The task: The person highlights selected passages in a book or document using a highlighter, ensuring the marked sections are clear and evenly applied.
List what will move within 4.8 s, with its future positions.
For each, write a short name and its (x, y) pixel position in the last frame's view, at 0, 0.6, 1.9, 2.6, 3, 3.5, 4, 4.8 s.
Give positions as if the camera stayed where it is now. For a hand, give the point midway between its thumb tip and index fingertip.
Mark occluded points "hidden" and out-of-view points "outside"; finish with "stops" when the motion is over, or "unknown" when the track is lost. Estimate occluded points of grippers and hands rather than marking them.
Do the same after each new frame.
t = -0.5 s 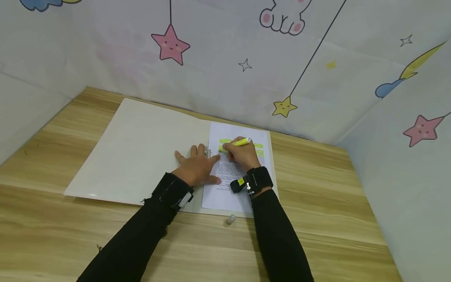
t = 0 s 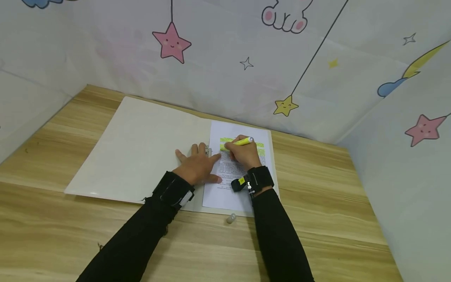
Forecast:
yellow highlighter: (239, 143) (239, 143) (244, 143) (247, 143) (248, 143) (249, 143) (251, 143) (255, 144)
right hand: (224, 147) (226, 147) (231, 147) (234, 148) (236, 148) (237, 148) (239, 148) (243, 149)

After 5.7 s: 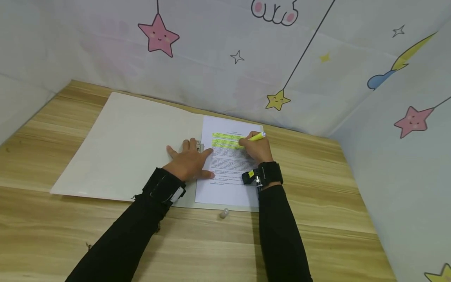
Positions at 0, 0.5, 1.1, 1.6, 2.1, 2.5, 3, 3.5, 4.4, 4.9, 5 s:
yellow highlighter: (252, 139) (254, 140) (257, 140) (259, 141) (260, 141) (263, 141) (264, 142) (266, 142) (269, 143) (273, 142) (273, 143)
right hand: (239, 144) (241, 145) (244, 145) (245, 145) (247, 145) (248, 145) (250, 146) (252, 146) (256, 147) stops

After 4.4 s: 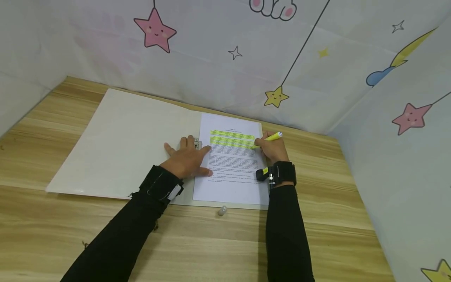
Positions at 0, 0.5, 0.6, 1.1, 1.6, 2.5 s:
yellow highlighter: (268, 140) (271, 140) (271, 140) (273, 141) (280, 134) (229, 134)
right hand: (254, 144) (256, 144) (256, 144) (259, 145) (263, 135) (214, 139)

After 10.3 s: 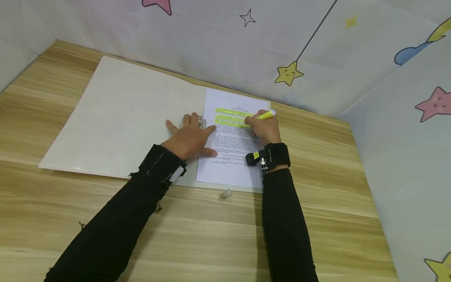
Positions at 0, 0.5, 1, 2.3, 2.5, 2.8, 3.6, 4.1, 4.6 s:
yellow highlighter: (260, 118) (262, 119) (264, 118) (271, 120) (272, 120) (274, 120) (280, 122) (283, 123) (291, 124)
right hand: (245, 123) (247, 123) (249, 124) (255, 125) (256, 125) (258, 125) (264, 126) (268, 127) (270, 124)

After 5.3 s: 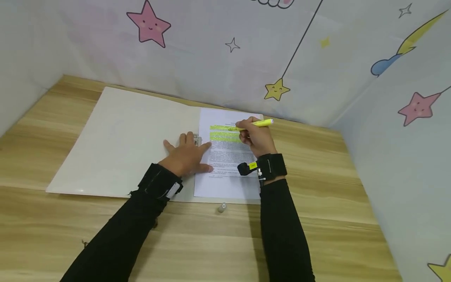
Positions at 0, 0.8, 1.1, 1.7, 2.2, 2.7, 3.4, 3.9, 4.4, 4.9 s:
yellow highlighter: hidden (230, 132) (228, 132) (229, 132) (230, 132) (232, 131) (236, 131) (240, 131) (242, 131) (245, 132)

